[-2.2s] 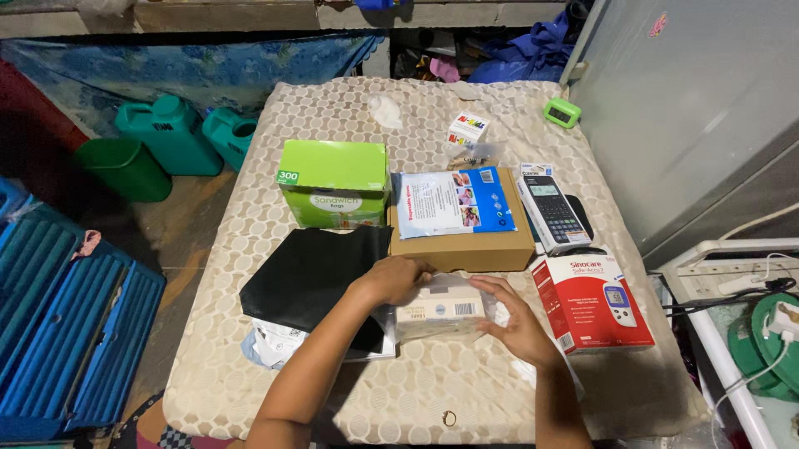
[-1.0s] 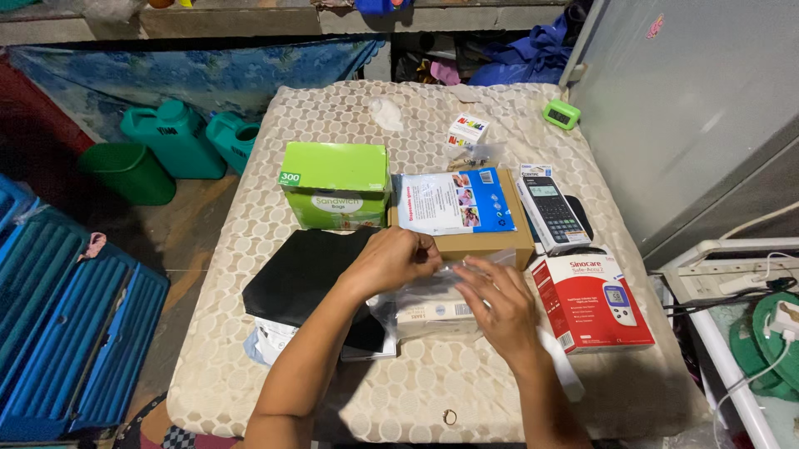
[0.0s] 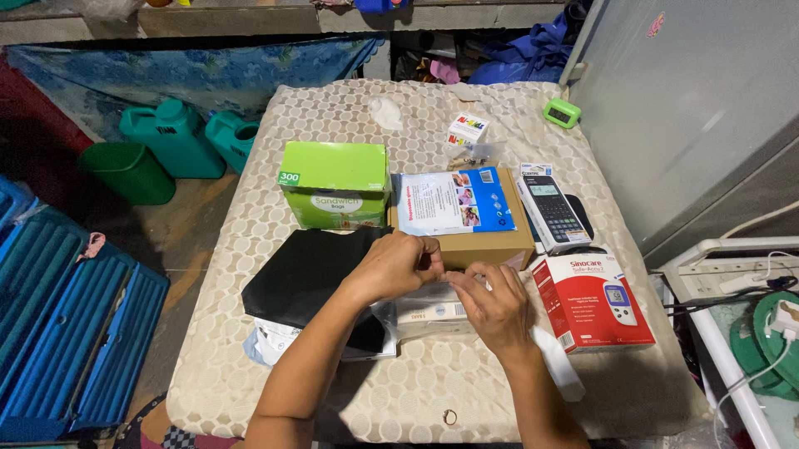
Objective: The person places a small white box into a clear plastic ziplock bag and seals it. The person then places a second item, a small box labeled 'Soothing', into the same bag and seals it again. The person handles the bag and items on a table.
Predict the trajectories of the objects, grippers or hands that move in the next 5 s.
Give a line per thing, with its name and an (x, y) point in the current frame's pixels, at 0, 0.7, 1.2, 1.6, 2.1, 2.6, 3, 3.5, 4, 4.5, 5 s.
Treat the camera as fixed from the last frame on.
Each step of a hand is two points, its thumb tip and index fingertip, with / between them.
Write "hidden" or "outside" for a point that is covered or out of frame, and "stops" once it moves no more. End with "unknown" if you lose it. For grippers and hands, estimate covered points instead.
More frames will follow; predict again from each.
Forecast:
left hand: (436, 273)/(434, 268) (441, 269)/(436, 266) (431, 254)/(430, 248) (434, 236)/(424, 233) (426, 283)/(421, 266) (415, 285)/(418, 232) (425, 306)/(416, 265) (427, 300)/(417, 279) (426, 295)/(418, 268) (394, 256)/(399, 265) (440, 246)/(432, 221)
right hand: (458, 285)/(453, 275) (458, 281)/(459, 277) (449, 287)/(449, 285) (449, 296)/(448, 290) (459, 281)/(464, 254) (463, 274)/(474, 253) (474, 291)/(523, 248) (465, 291)/(469, 282) (468, 286)/(472, 278) (490, 265)/(496, 265) (497, 260)/(497, 256)

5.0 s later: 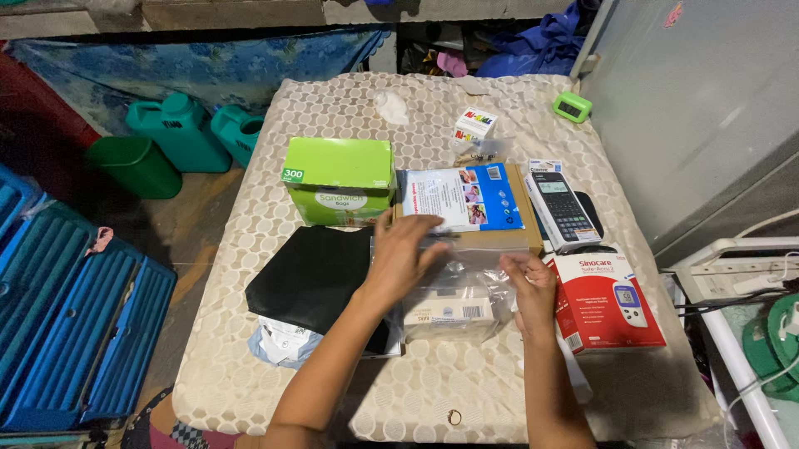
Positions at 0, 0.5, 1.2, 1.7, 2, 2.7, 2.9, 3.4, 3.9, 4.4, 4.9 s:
left hand: (445, 247)/(438, 223) (466, 256)/(459, 252) (473, 258)/(464, 256) (472, 257)/(463, 255) (473, 257)/(464, 255) (487, 261)/(478, 255) (487, 260)/(480, 257) (486, 261)/(480, 255) (478, 256)/(468, 252) stops

